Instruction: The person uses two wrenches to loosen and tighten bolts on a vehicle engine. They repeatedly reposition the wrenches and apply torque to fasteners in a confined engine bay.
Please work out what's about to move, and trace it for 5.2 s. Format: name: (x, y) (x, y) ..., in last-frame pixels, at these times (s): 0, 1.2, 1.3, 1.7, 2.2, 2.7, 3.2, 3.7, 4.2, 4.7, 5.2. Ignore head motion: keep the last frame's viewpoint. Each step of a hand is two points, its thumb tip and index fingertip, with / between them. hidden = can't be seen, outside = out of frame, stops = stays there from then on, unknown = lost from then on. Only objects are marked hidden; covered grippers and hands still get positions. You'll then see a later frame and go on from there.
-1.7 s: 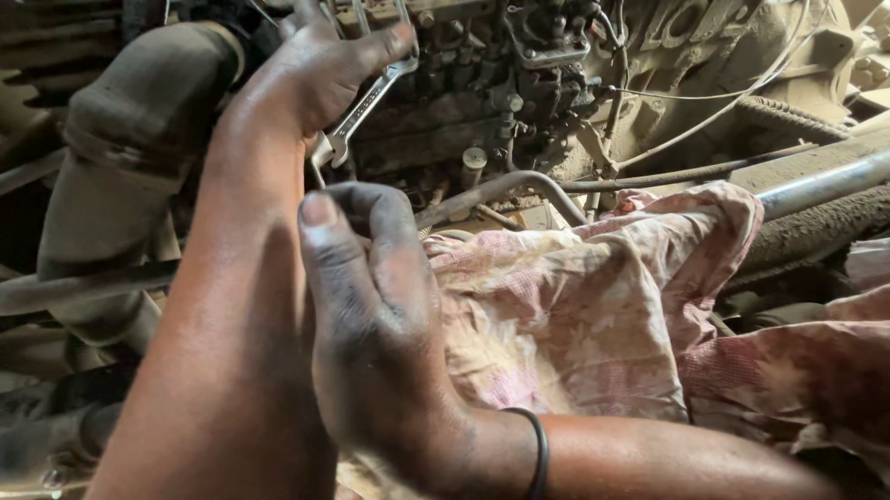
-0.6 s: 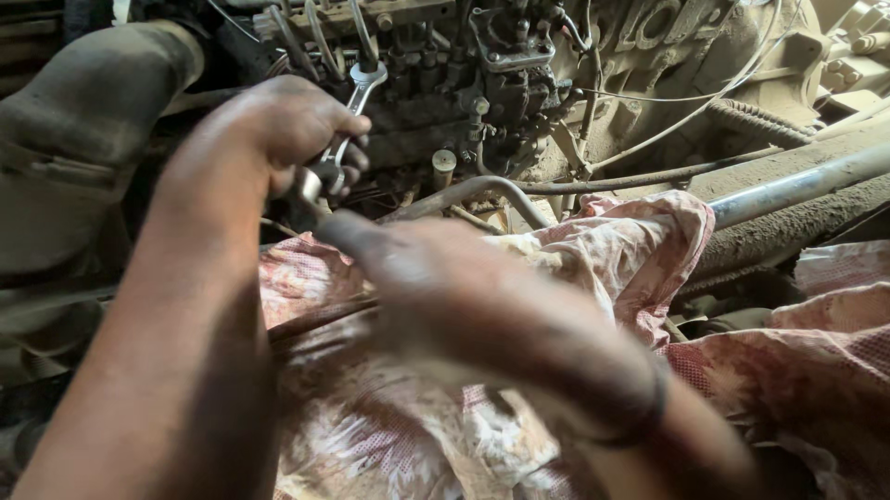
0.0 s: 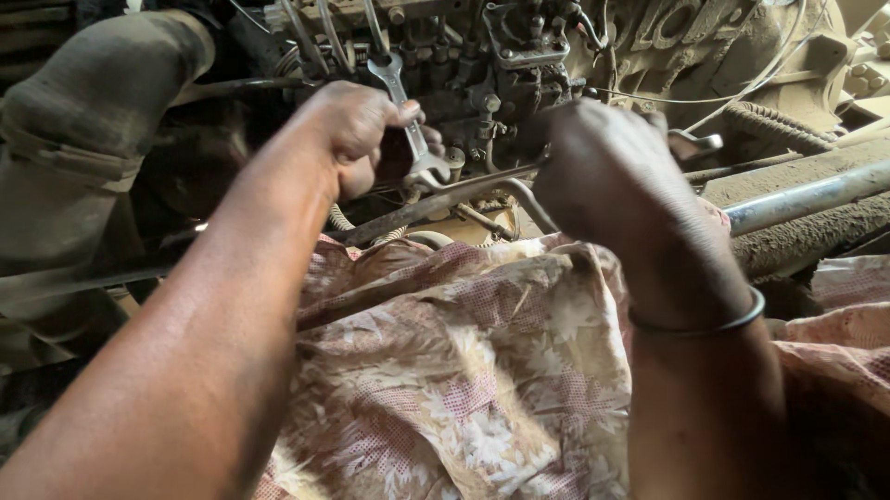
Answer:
silver open-end wrench: (409, 122) (437, 110) (436, 109) (436, 104) (437, 107) (445, 105) (445, 99) (446, 100) (445, 95) (443, 93) (439, 90)
long offset ring wrench: (584, 156) (597, 170) (597, 170) (592, 141) (583, 132) (602, 111) (611, 87) (621, 108) (596, 130) (533, 102) (524, 110)
left hand: (410, 102)/(422, 121) (438, 85)/(445, 101) (437, 87)/(444, 105) (429, 80)/(442, 97) (429, 84)/(449, 105) (442, 87)/(446, 113) (444, 86)/(458, 107) (442, 88)/(452, 101) (443, 79)/(461, 97) (449, 76)/(460, 119) (475, 152)/(505, 101)
right hand: (560, 169)/(524, 153) (568, 178)/(560, 170) (565, 187)/(568, 177) (583, 146)/(555, 142) (570, 142)/(549, 135) (576, 127)/(564, 111) (581, 95)/(574, 94) (592, 119)/(573, 118) (569, 139)/(562, 130) (490, 122)/(505, 118) (504, 111)/(504, 102)

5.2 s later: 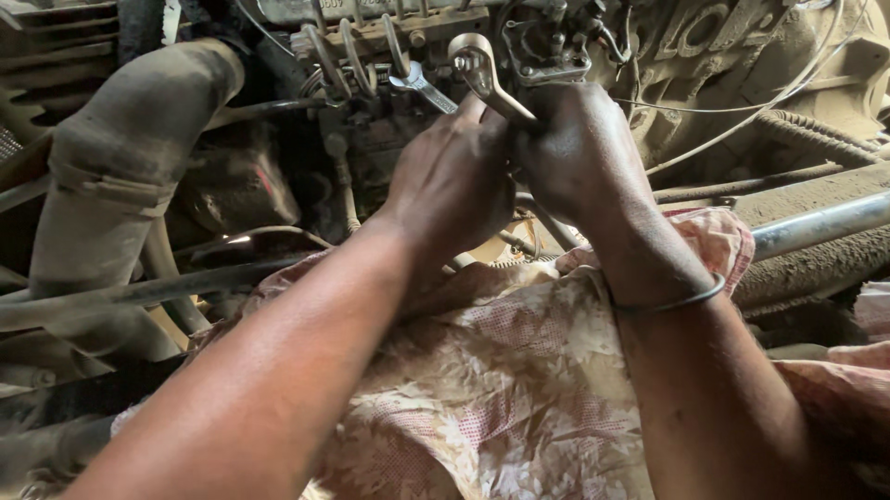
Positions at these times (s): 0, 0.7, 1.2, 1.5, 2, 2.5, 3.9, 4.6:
silver open-end wrench: (451, 107) (439, 97) (439, 87) (443, 113) (445, 97) (450, 110) (451, 111) (418, 129)
long offset ring wrench: (535, 125) (564, 114) (567, 108) (567, 106) (567, 109) (568, 103) (560, 95) (495, 175)
left hand: (487, 167)/(517, 117) (479, 119)/(483, 96) (472, 73)/(470, 60) (486, 142)/(491, 118) (497, 90)/(482, 94) (503, 127)/(483, 117) (465, 103)/(466, 159) (439, 155)/(437, 160)
right hand: (515, 127)/(515, 117) (529, 104)/(531, 93) (524, 104)/(524, 96) (528, 103)/(525, 96) (524, 103)/(518, 97) (525, 98)/(525, 98) (503, 110)/(496, 118) (457, 195)/(470, 186)

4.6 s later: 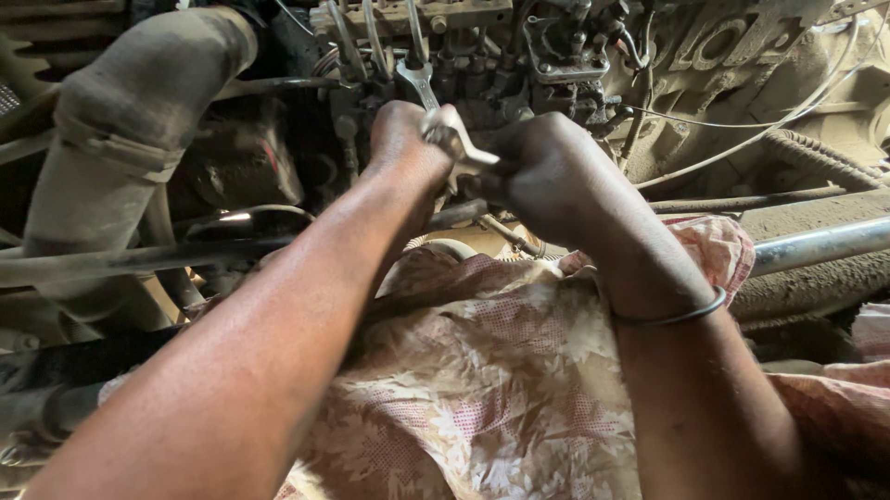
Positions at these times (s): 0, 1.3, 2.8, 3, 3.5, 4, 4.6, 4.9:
long offset ring wrench: (512, 167) (507, 174) (504, 178) (503, 178) (533, 160) (568, 171) (545, 182) (566, 200)
left hand: (453, 143)/(451, 148) (433, 98)/(438, 128) (429, 97)/(437, 118) (428, 96)/(436, 119) (428, 97)/(441, 124) (427, 91)/(438, 116) stops
right hand: (471, 184)/(485, 176) (471, 190)/(455, 161) (462, 195)/(459, 158) (456, 193)/(459, 158) (515, 170)/(499, 155) (523, 194)/(529, 196) (517, 192)/(529, 193) (522, 185)/(537, 209)

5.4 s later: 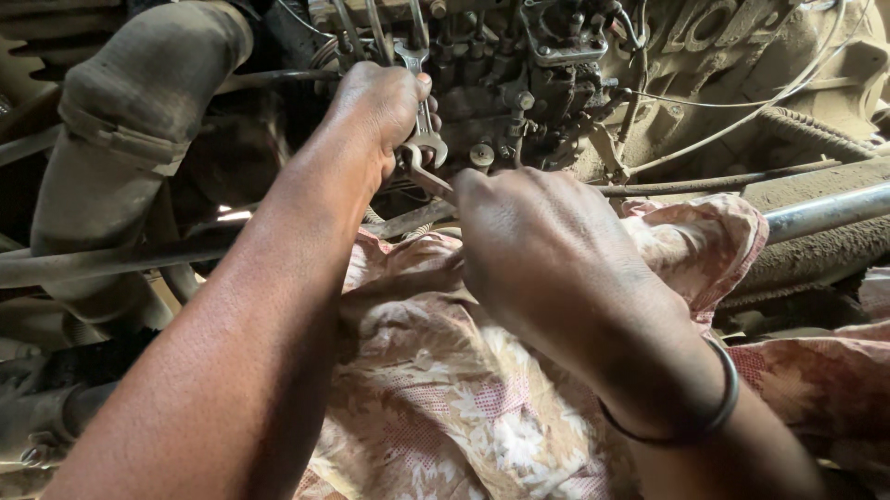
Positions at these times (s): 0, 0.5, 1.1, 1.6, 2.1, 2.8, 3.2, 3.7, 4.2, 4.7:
long offset ring wrench: (515, 229) (514, 234) (516, 262) (517, 258) (521, 260) (503, 252) (505, 255) (492, 260) (481, 262) (470, 264)
right hand: (510, 227)/(504, 239) (504, 214)/(499, 241) (546, 307)/(523, 219) (546, 295)/(524, 282) (504, 291)/(485, 228) (517, 282)/(483, 229) (518, 286)/(477, 250) (493, 293)/(465, 220) (478, 293)/(447, 209) (466, 295)/(449, 212)

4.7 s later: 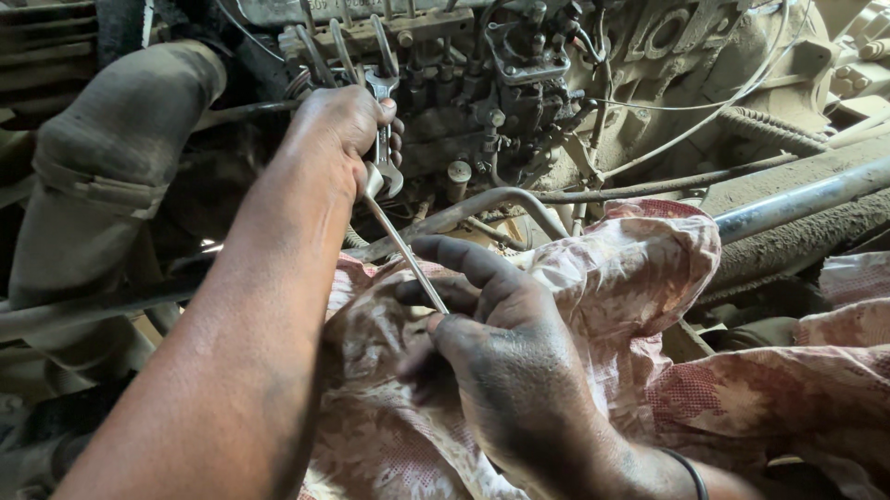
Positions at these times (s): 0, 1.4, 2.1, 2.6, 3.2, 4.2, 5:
silver open-end wrench: (382, 133) (384, 127) (385, 129) (384, 131) (380, 131) (387, 126) (381, 169)
long offset ring wrench: (431, 294) (422, 286) (420, 289) (410, 295) (389, 293) (448, 293) (461, 108)
left hand: (391, 104)/(397, 109) (388, 98)/(394, 112) (393, 97)/(394, 107) (396, 101)/(397, 112) (399, 98)/(396, 112) (394, 111)/(390, 125) (396, 151)/(392, 154)
right hand: (428, 326)/(408, 244) (421, 315)/(398, 256) (418, 314)/(396, 260) (403, 314)/(388, 255) (377, 309)/(376, 252) (457, 330)/(429, 259) (454, 59)/(433, 85)

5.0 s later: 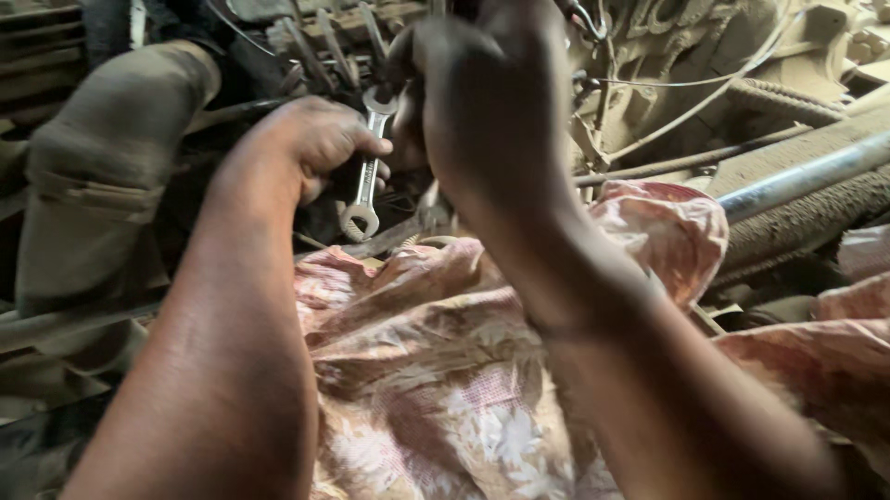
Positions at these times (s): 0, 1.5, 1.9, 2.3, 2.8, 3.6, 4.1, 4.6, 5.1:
silver open-end wrench: (370, 164) (389, 66) (341, 29) (443, 118) (407, 79) (406, 70) (381, 96) (380, 120) (356, 130)
long offset ring wrench: (438, 97) outside outside (197, 5) (236, 35) (256, 48) (246, 47) stops
left hand: (384, 146)/(381, 149) (404, 24)/(373, 34) outside (223, 9)/(216, 33) (258, 46)/(247, 51) (269, 57)/(245, 56) stops
right hand: (428, 47)/(408, 74) outside (331, 58)/(327, 37) (470, 128)/(478, 131) (419, 91)/(430, 83) (418, 78)/(428, 73) (378, 109)/(399, 97) (374, 141)/(395, 147) (331, 149)/(354, 168)

